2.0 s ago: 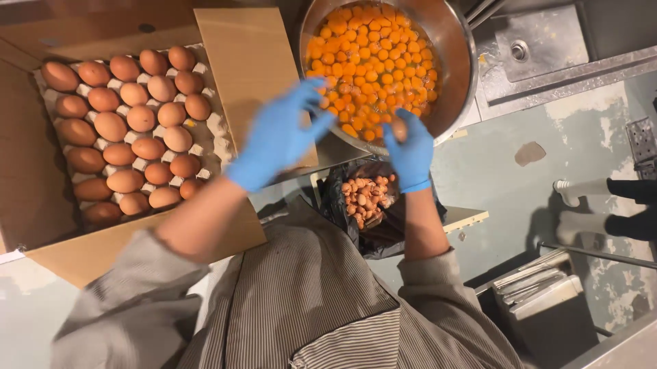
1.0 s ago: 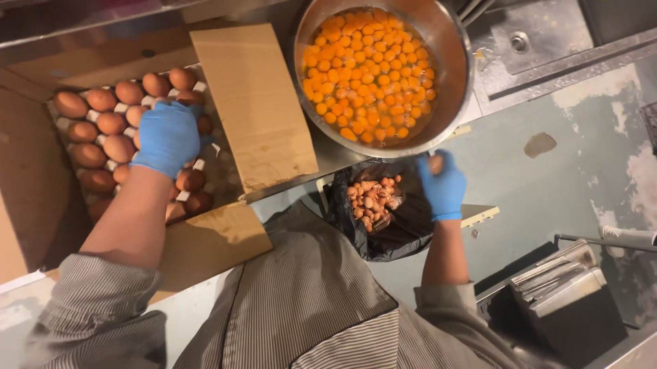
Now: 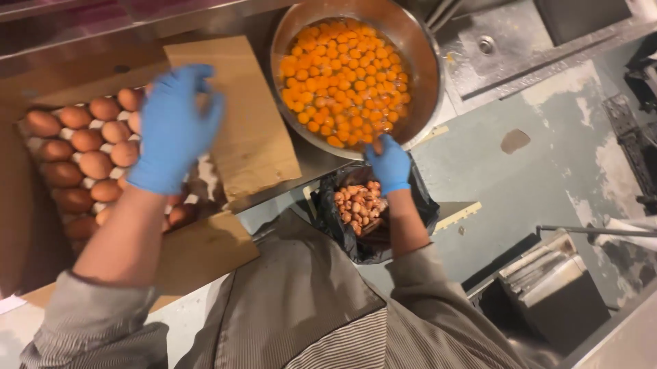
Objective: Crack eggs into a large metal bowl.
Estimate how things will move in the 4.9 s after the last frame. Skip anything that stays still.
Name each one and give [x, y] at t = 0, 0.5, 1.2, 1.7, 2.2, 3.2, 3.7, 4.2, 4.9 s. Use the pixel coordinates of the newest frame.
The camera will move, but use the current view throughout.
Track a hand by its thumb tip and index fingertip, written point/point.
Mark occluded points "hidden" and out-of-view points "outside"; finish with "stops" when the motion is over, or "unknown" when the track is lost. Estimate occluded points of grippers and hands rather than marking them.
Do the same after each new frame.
brown egg: [378, 146] [380, 109] hidden hidden hidden hidden hidden hidden hidden
brown egg: [175, 114] [181, 115] [340, 146] [385, 130] [417, 125] hidden hidden hidden hidden
brown egg: [151, 92] [151, 92] [151, 92] [158, 100] [142, 92] [370, 133] [397, 105] hidden hidden
brown egg: [182, 215] [182, 215] [182, 215] [182, 215] [182, 215] [175, 228] [179, 217] [305, 185] [395, 122]
left hand: [218, 99]/[209, 74] [175, 124]/[161, 109] [345, 166]/[339, 117] [152, 114]/[141, 92] [151, 102]/[131, 84] [179, 237]/[180, 219] [179, 231]/[179, 216] [315, 206]/[307, 168] [185, 207]/[158, 193]
right hand: [367, 143]/[381, 134] [369, 109]/[383, 103] [330, 159]/[339, 119] [375, 131]/[388, 120] [401, 122]/[417, 114] [361, 134]/[377, 119] [382, 103]/[402, 97] [312, 202]/[333, 148] [383, 120]/[398, 113]

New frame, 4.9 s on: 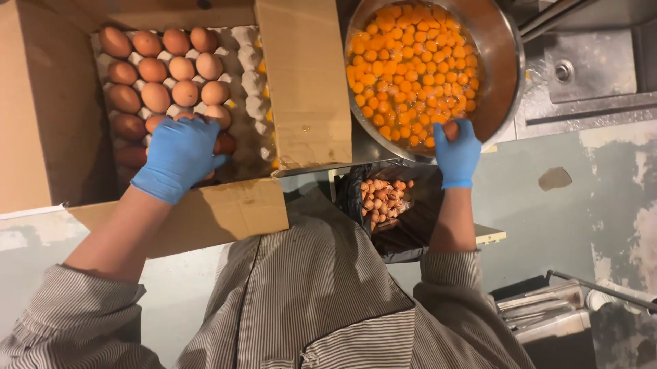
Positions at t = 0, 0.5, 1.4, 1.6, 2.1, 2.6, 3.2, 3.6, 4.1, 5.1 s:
brown egg: [450, 130] [459, 180] hidden hidden hidden hidden hidden hidden hidden hidden
brown egg: [223, 145] [224, 117] [447, 138] [441, 118] [427, 195] hidden hidden hidden hidden hidden
brown egg: [217, 116] [214, 118] [210, 122] [219, 120] [252, 96] [427, 144] [437, 145] [438, 126] [471, 117] hidden
brown egg: [215, 92] [215, 92] [215, 92] [215, 92] [215, 92] [215, 92] [207, 88] [214, 95] [215, 95] [431, 150]
left hand: [223, 156]/[203, 136] [225, 138]/[207, 110] [217, 129]/[195, 113] [219, 131]/[204, 109] [261, 113]/[233, 83] [356, 124]/[345, 87] [208, 87]/[193, 78] [204, 101]/[198, 88] [197, 95]/[191, 89] [253, 61]/[241, 67]
right hand: [437, 124]/[454, 122] [437, 187]/[466, 164] [434, 133]/[453, 129] [430, 113]/[446, 111] [431, 195]/[461, 175] [415, 138]/[429, 128] [423, 147]/[438, 140] [423, 123]/[441, 123] [453, 111]/[479, 104] [419, 146]/[432, 139]

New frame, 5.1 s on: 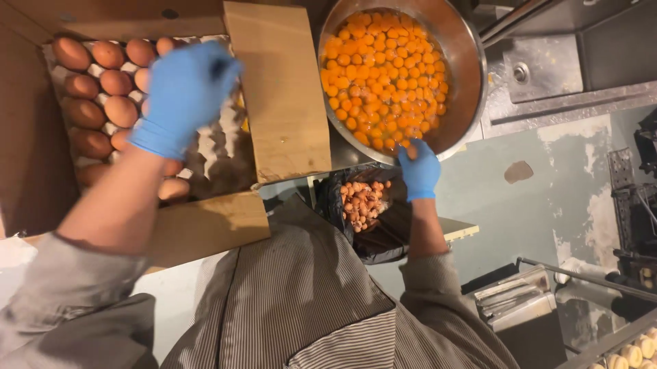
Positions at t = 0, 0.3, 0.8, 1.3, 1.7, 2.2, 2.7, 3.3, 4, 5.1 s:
brown egg: [412, 151] [423, 129] [422, 145] [424, 112] [437, 174] hidden hidden hidden hidden hidden
brown egg: [188, 74] [190, 75] [191, 74] [194, 73] [205, 59] [406, 137] [430, 124] [405, 199] hidden hidden
brown egg: [169, 46] [169, 46] [169, 46] [169, 46] [169, 46] [169, 46] [189, 54] [288, 93] [429, 142] hidden
brown egg: [141, 52] [141, 52] [141, 52] [141, 52] [141, 52] [141, 52] [141, 52] [141, 52] [151, 59] [389, 158]
left hand: [237, 67]/[224, 72] [187, 71]/[174, 56] [180, 82]/[176, 68] [175, 78]/[177, 68] [211, 78]/[195, 50] [342, 132]/[332, 89] [175, 67]/[177, 35] [298, 113]/[291, 81] [173, 73]/[149, 70] [388, 162]/[380, 143]
right hand: [400, 147]/[412, 140] [409, 127]/[428, 117] [411, 148]/[420, 141] [410, 109]/[430, 110] [423, 169]/[449, 158] [395, 132]/[409, 121] [414, 124]/[434, 118] [411, 175]/[436, 150] [411, 141]/[430, 133] [371, 170]/[408, 138]

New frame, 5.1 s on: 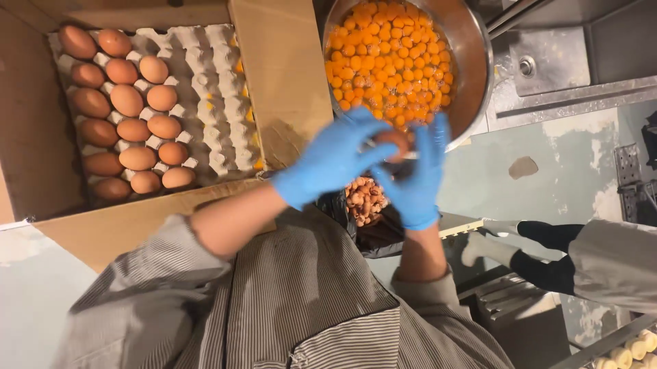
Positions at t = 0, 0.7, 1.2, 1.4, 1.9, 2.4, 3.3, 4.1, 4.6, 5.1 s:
brown egg: [391, 145] [434, 123] [458, 158] [387, 181] hidden hidden hidden hidden hidden hidden
brown egg: [153, 69] [170, 68] [181, 52] [307, 97] [416, 142] [425, 116] hidden hidden hidden hidden
brown egg: [114, 42] [114, 42] [114, 42] [114, 42] [114, 42] [136, 44] [400, 155] [433, 118] hidden hidden
brown egg: [161, 97] [161, 97] [161, 97] [161, 97] [161, 97] [161, 97] [161, 97] [176, 96] [316, 106] [432, 149]
left hand: [390, 150]/[382, 130] [175, 75]/[157, 68] [177, 67]/[165, 42] [312, 111]/[302, 79] [277, 68]/[263, 37] [152, 60]/[130, 50] [401, 163]/[395, 132] [176, 102]/[165, 94] [322, 121]/[314, 86] [228, 62]/[212, 41]
right hand: [374, 159]/[411, 125] [422, 118]/[438, 113] [443, 156]/[456, 149] [405, 176]/[431, 141] [405, 138]/[419, 130] [413, 113]/[426, 108] [381, 152]/[411, 123] [417, 114]/[431, 115] [409, 165]/[437, 132] [424, 144]/[440, 134]

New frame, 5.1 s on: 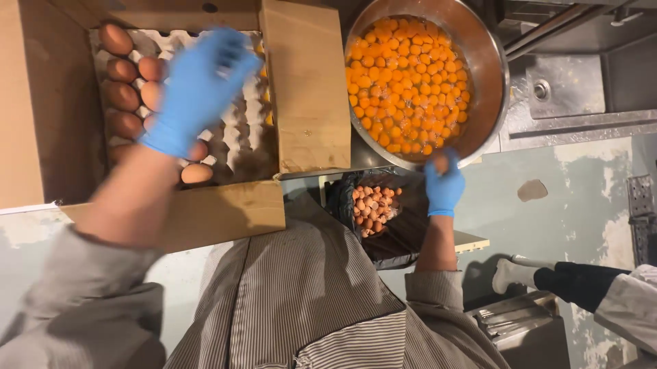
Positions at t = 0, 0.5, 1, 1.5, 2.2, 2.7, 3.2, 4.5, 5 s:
brown egg: [440, 163] [455, 134] [469, 150] hidden hidden hidden hidden hidden hidden
brown egg: [115, 39] [130, 37] [101, 24] [417, 167] [440, 142] [473, 160] hidden hidden hidden
brown egg: [152, 69] [152, 69] [152, 69] [152, 69] [166, 55] [175, 45] [417, 160] hidden hidden
brown egg: [191, 122] [191, 122] [191, 122] [191, 122] [191, 122] [191, 122] [191, 122] [342, 140] [431, 167]
left hand: [255, 64]/[242, 43] [141, 48]/[124, 61] [119, 31]/[105, 37] [417, 181]/[407, 157] [161, 75]/[157, 74] [163, 61]/[148, 47] [392, 164]/[391, 125] [345, 162]/[351, 125] [268, 140]/[249, 121]
right hand: [432, 159]/[448, 150] [446, 128]/[457, 122] [459, 142]/[471, 136] [396, 170]/[435, 144] [427, 141]/[447, 134] [455, 157]/[474, 150] [401, 152]/[419, 139] [415, 178]/[448, 144] [420, 162]/[430, 160]

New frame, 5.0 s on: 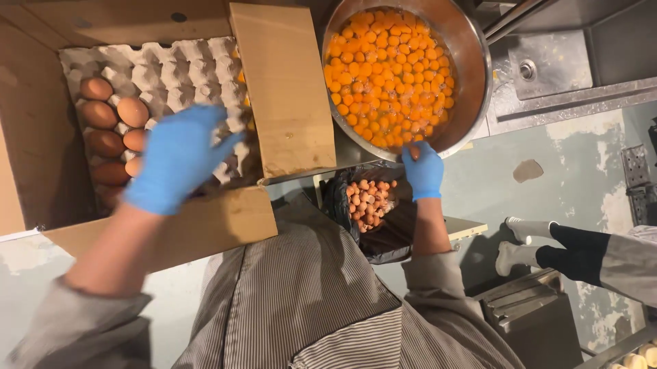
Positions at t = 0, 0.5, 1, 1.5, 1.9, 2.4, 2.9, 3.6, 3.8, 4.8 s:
brown egg: [415, 152] [423, 111] [403, 188] hidden hidden hidden hidden hidden hidden hidden
brown egg: [176, 158] [182, 159] [274, 124] [414, 147] [418, 115] [424, 185] hidden hidden hidden hidden
brown egg: [176, 182] [176, 182] [176, 182] [181, 183] [184, 184] [196, 137] [397, 135] [433, 116] [462, 145] hidden
brown egg: [95, 88] [95, 88] [95, 88] [95, 88] [95, 88] [95, 88] [95, 88] [102, 88] [104, 88] [419, 160]
left hand: [241, 139]/[221, 123] [178, 170]/[163, 155] [279, 142]/[275, 111] [235, 141]/[221, 120] [179, 188]/[180, 177] [197, 154]/[186, 126] [305, 141]/[294, 118] [119, 83]/[98, 91] [109, 86]/[85, 93] [181, 104]/[159, 78]
right hand: [404, 148]/[414, 145] [410, 108]/[423, 106] [412, 162]/[445, 131] [402, 145]/[415, 142] [408, 111]/[424, 107] [425, 179]/[456, 156] [380, 132]/[396, 116] [418, 113]/[437, 111] [447, 136]/[467, 131] [408, 152]/[424, 148]

